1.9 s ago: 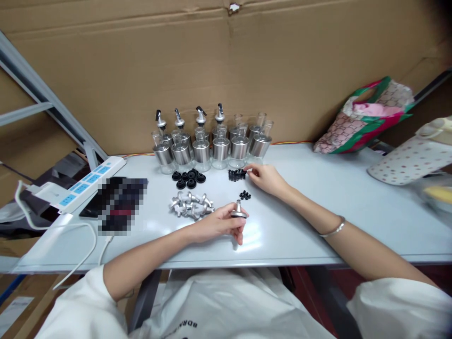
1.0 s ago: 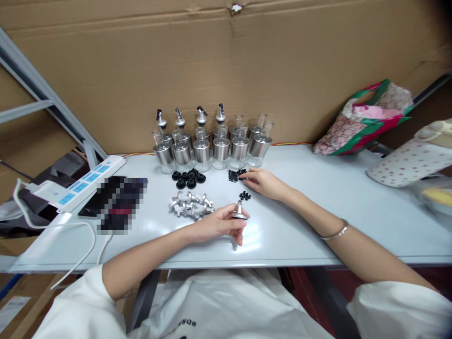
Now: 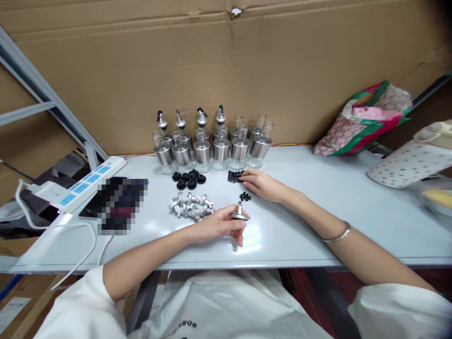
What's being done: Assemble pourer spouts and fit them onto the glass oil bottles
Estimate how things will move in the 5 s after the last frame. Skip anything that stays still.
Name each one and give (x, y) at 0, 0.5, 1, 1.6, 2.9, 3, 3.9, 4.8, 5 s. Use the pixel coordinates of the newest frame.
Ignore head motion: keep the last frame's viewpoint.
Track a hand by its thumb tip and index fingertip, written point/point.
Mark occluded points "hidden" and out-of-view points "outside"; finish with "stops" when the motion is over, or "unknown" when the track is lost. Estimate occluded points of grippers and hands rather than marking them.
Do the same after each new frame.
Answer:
silver metal pourer spout: (239, 213) (238, 211) (235, 208) (235, 198) stops
black ribbed pourer stopper: (239, 219) (237, 218) (233, 216) (235, 206) stops
left hand: (250, 224)/(248, 219) (244, 224)/(245, 217) (236, 217)/(238, 210) (235, 204)/(242, 203) (233, 195)/(240, 211) (232, 195)/(240, 212) (239, 201)/(243, 202) stops
right hand: (244, 182)/(236, 183) (249, 179)/(237, 180) (256, 181)/(239, 178) (241, 189)/(240, 192) (243, 188)/(247, 196) (242, 189)/(246, 196) (252, 179)/(243, 180) (252, 191)/(246, 194) (252, 192)/(244, 195)

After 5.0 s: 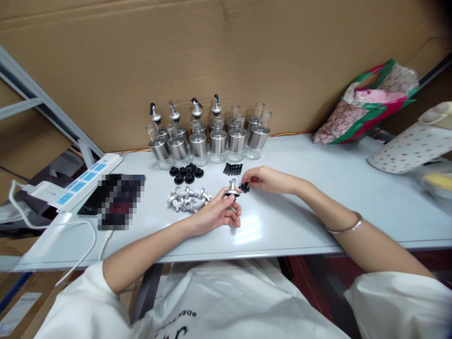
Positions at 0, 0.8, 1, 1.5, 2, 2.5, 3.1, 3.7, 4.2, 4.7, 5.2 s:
right hand: (250, 184)/(242, 187) (253, 182)/(239, 187) (253, 186)/(241, 189) (247, 192)/(238, 188) (239, 197)/(235, 191) (237, 191)/(239, 194) (244, 197)/(241, 192) (251, 192)/(243, 189) (250, 191)/(239, 188) (243, 195)/(239, 189) (242, 194)/(240, 191)

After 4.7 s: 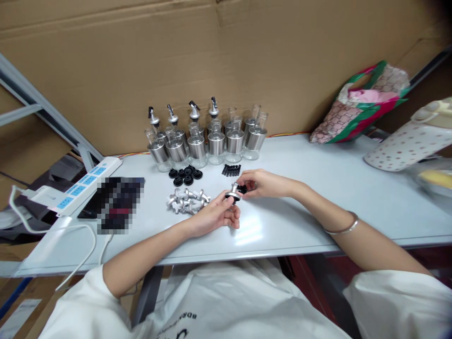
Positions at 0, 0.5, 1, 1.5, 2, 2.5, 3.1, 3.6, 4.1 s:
silver metal pourer spout: (234, 191) (234, 192) (234, 192) (234, 192) (234, 192) (231, 195) (229, 197) (231, 196) (233, 202)
left hand: (235, 197)/(240, 198) (235, 197)/(241, 198) (236, 197)/(241, 197) (235, 197)/(241, 198) (235, 197)/(239, 199) (223, 190)/(236, 206) (228, 192)/(228, 206) (227, 191)/(223, 208) (232, 203)/(232, 214)
right hand: (241, 196)/(238, 190) (240, 195)/(238, 192) (245, 197)/(240, 190) (244, 201)/(238, 189) (240, 190)/(229, 166) (234, 205)/(230, 193) (233, 205)/(232, 195) (238, 193)/(232, 195) (236, 201)/(236, 201)

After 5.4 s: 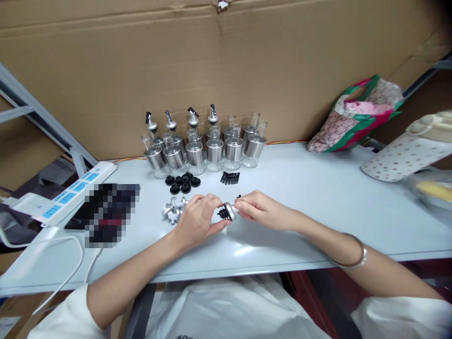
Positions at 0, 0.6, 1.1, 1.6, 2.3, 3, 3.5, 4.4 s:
silver metal pourer spout: (230, 211) (229, 209) (229, 210) (227, 209) (229, 205) (226, 210) (227, 207) (236, 201)
black ribbed pourer stopper: (223, 212) (222, 209) (223, 209) (221, 208) (222, 206) (219, 211) (220, 207) (216, 202)
left hand: (231, 219)/(224, 209) (224, 214)/(219, 206) (218, 207)/(219, 212) (217, 204)/(218, 210) (214, 211)/(220, 202) (214, 214)/(218, 209) (213, 207)/(217, 205) (213, 197)/(206, 213)
right hand: (232, 203)/(251, 218) (230, 211)/(242, 220) (231, 215)/(235, 211) (230, 215)/(234, 213) (230, 202)/(241, 218) (226, 210)/(236, 223) (227, 207)/(236, 219) (242, 196)/(238, 197)

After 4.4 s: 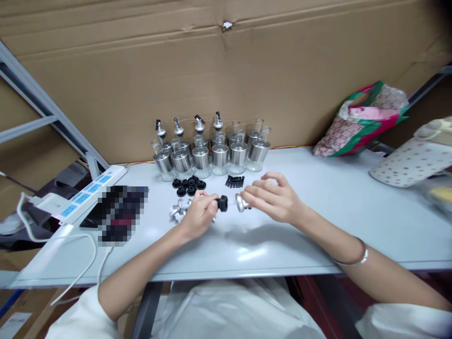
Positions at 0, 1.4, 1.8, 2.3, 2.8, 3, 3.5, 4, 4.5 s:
silver metal pourer spout: (241, 202) (224, 205) (216, 210) (229, 216) (229, 216) (229, 216) (229, 216) hidden hidden
black ribbed pourer stopper: (222, 203) (174, 188) (174, 187) (173, 189) (182, 190) hidden hidden hidden hidden
left hand: (219, 198)/(212, 214) (174, 186)/(169, 196) (175, 187)/(169, 194) (171, 186)/(170, 191) (182, 182)/(181, 185) (212, 199)/(210, 203) (221, 211)/(223, 205) (222, 215)/(215, 215) (222, 214)/(215, 216)
right hand: (247, 198)/(243, 199) (231, 210)/(231, 212) (228, 228)/(218, 221) (252, 204)/(235, 206) (247, 203)/(231, 201) (241, 200)/(224, 197) (244, 184)/(242, 177) (260, 174)/(265, 164) (281, 159)/(295, 152)

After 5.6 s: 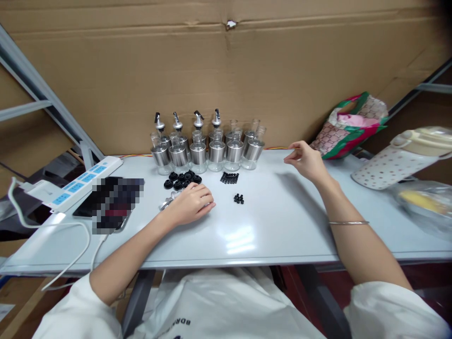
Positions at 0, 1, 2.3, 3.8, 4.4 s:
glass oil bottle with steel sleeve and pourer: (217, 138) (217, 138) (217, 138) (216, 131) (252, 117)
left hand: (214, 204)/(210, 207) (213, 203)/(210, 206) (212, 203)/(209, 206) (196, 121)/(197, 106) (210, 114)/(211, 98)
right hand: (285, 160)/(287, 151) (275, 161)/(273, 156) (277, 153)/(284, 157) (212, 118)/(221, 116) (280, 68)/(261, 69)

